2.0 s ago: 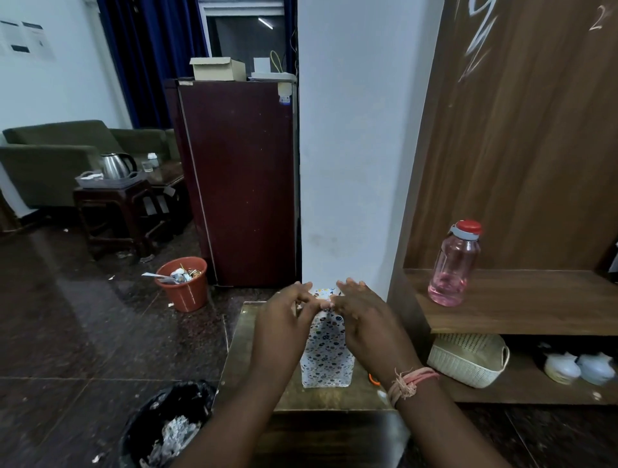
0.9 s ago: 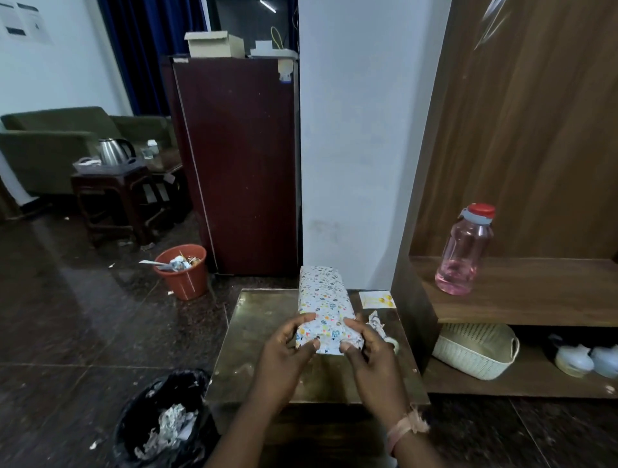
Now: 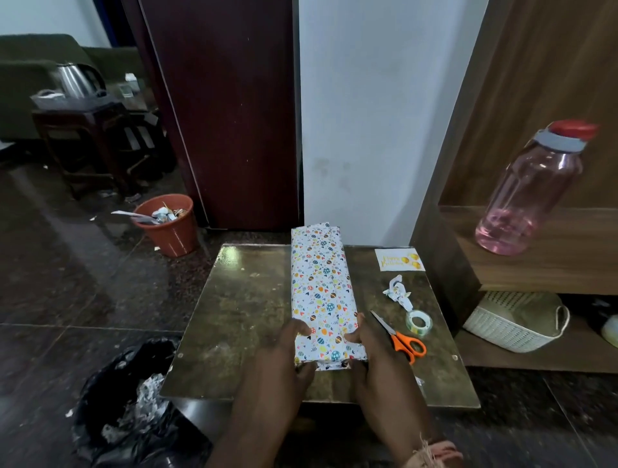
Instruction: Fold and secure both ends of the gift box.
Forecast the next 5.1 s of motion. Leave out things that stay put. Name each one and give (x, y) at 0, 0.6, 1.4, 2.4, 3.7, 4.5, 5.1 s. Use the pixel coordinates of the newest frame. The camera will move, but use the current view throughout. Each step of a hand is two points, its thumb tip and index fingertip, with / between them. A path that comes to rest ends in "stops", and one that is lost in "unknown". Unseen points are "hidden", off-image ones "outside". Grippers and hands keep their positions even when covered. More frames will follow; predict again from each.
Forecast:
small roll of clear tape: (418, 323) (418, 323) (418, 323) (418, 323) (340, 307) (330, 320) (328, 337)
left hand: (317, 364)/(310, 331) (321, 356)/(307, 320) (317, 357)/(308, 323) (316, 363)/(308, 326) (332, 320)/(321, 292) (340, 332)/(336, 295) (351, 340)/(346, 316)
right hand: (366, 371)/(341, 328) (318, 368)/(332, 305) (321, 350)/(332, 315) (336, 365)/(344, 302) (350, 318)/(345, 314) (346, 312)/(341, 318) (351, 309)/(348, 315)

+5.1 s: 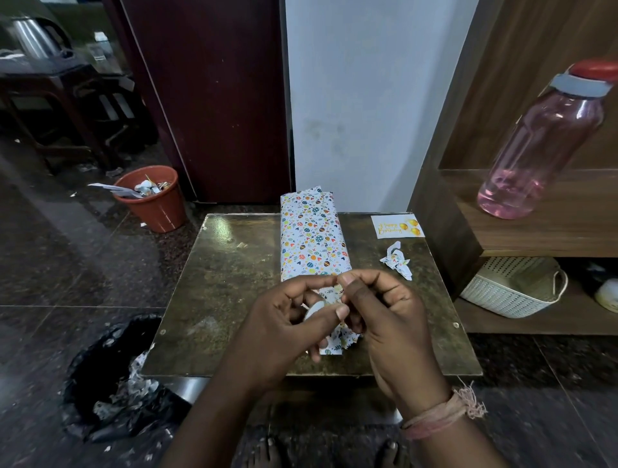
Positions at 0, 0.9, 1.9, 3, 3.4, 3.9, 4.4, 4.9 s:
orange-handled scissors: hidden hidden (389, 304) (325, 329) (330, 324) (381, 275) (381, 299) (392, 304)
small roll of clear tape: (321, 309) (315, 329) (300, 310) (290, 308) (299, 315) (297, 310) (314, 306) (325, 306)
left hand: (346, 311)/(340, 286) (337, 306)/(351, 282) (323, 284)/(336, 268) (304, 277)/(330, 270) (312, 285)/(338, 280) (308, 287)/(329, 269) (326, 297)/(328, 263) (330, 314)/(331, 270)
right hand: (346, 278)/(343, 284) (350, 279)/(345, 284) (398, 313)/(405, 324) (329, 350)/(319, 367) (333, 343)/(326, 361) (369, 294)/(363, 307) (386, 291)/(392, 295) (334, 294)/(329, 297)

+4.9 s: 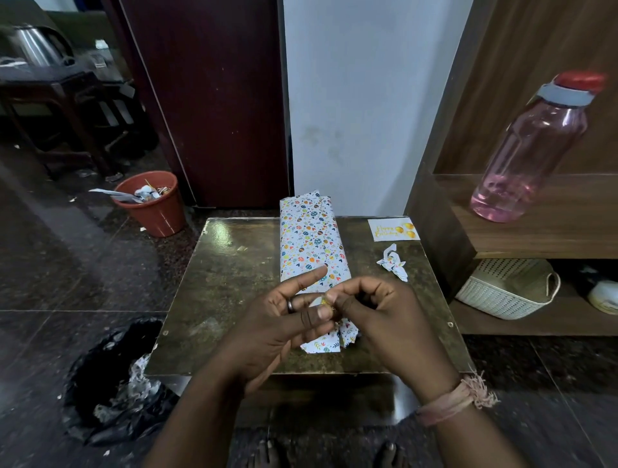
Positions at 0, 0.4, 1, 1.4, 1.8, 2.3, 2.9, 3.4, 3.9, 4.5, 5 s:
gift box in patterned wrapping paper: (316, 264) (316, 264) (316, 264) (316, 264) (316, 264) (316, 264) (317, 269) (317, 270) (316, 269) (316, 269) (321, 251)
orange-handled scissors: (386, 301) (398, 306) stops
small roll of clear tape: (323, 305) (312, 294) (324, 286) (419, 279) (409, 289) (416, 291) stops
left hand: (329, 313)/(329, 271) (324, 300)/(321, 267) (334, 300)/(324, 262) (326, 292)/(320, 263) (325, 297)/(331, 273) (332, 310)/(342, 293) (326, 341)/(323, 301) (325, 348)/(326, 299) (323, 348)/(324, 296) (320, 348)/(324, 294) (321, 311)/(321, 268)
right hand: (332, 294)/(327, 296) (328, 287)/(323, 299) (325, 303)/(334, 277) (422, 292)/(426, 281) (414, 295)/(410, 287) (346, 280)/(344, 280) (341, 307)/(344, 302) (336, 331)/(340, 304) (341, 346)/(334, 306) (345, 346)/(334, 302) (342, 311)/(361, 274)

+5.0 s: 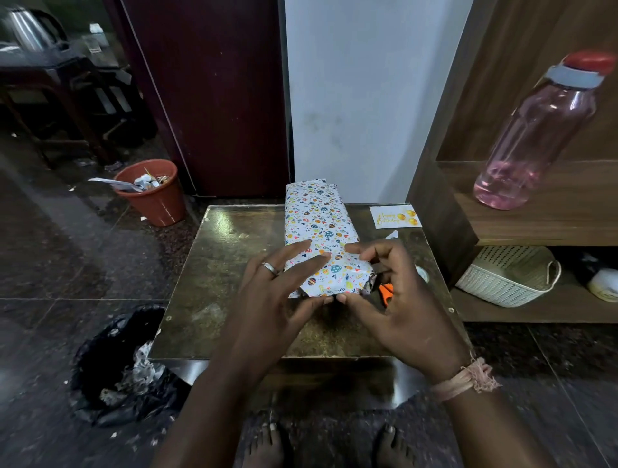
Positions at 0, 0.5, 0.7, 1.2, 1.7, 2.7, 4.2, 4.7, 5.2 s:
left hand: (323, 296)/(323, 253) (299, 280)/(306, 246) (305, 278)/(310, 247) (303, 278)/(313, 249) (310, 274)/(316, 250) (323, 277)/(320, 256) (318, 288)/(302, 254) (321, 284)/(307, 263) (321, 286)/(304, 268)
right hand: (344, 296)/(363, 259) (323, 290)/(351, 251) (320, 283)/(352, 249) (325, 283)/(357, 246) (335, 280)/(336, 268) (349, 273)/(352, 262) (328, 285)/(359, 261) (339, 278)/(369, 265) (337, 280)/(372, 271)

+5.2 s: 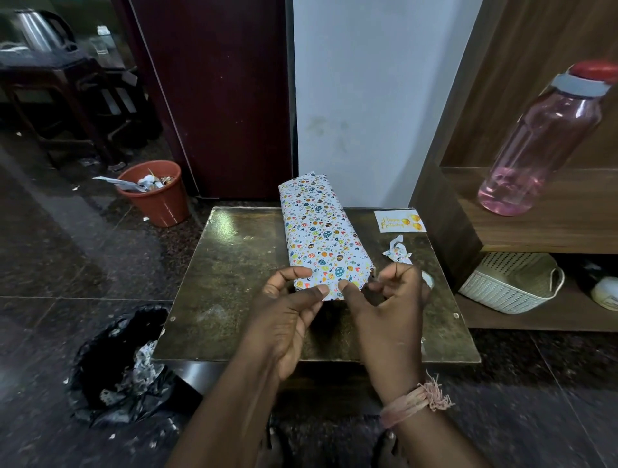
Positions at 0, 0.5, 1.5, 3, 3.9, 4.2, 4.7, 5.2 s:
gift box in patterned wrapping paper: (323, 237) (323, 239) (322, 238) (314, 233) (322, 232) (323, 233) (317, 229) (314, 229)
left hand: (327, 289)/(310, 271) (328, 295)/(314, 279) (332, 298)/(319, 280) (321, 277)/(301, 265) (328, 281)/(311, 268) (331, 281)/(313, 268) (327, 277)/(305, 264) (324, 277)/(303, 264)
right hand: (343, 283)/(379, 274) (343, 284)/(374, 280) (346, 289)/(380, 294) (335, 284)/(353, 277) (329, 288)/(332, 282) (329, 284)/(329, 280) (339, 290)/(338, 295) (332, 283)/(332, 284)

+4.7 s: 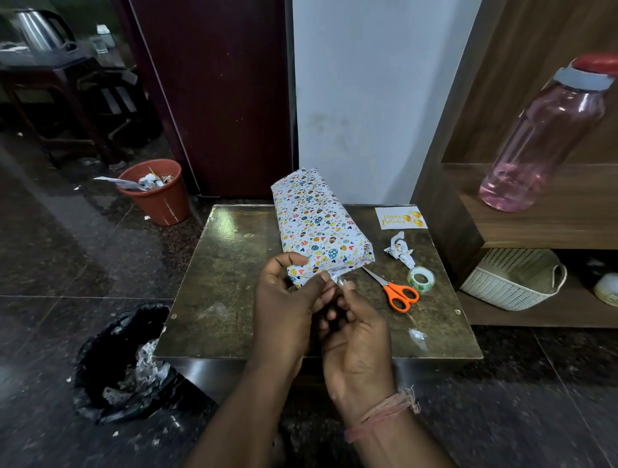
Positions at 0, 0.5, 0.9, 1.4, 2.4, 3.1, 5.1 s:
gift box in patterned wrapping paper: (318, 226) (314, 225) (321, 229) (317, 220) (319, 226) (329, 201) (334, 259)
left hand: (327, 274)/(306, 261) (325, 274)/(303, 261) (332, 277)/(311, 265) (335, 281)/(317, 276) (331, 287)/(302, 278) (324, 292)/(305, 279) (308, 258)/(304, 230)
right hand: (340, 286)/(338, 292) (333, 279)/(332, 281) (333, 281)/(333, 277) (340, 275)/(341, 281) (342, 278)/(346, 272) (359, 266)/(356, 254) (368, 260)/(365, 235)

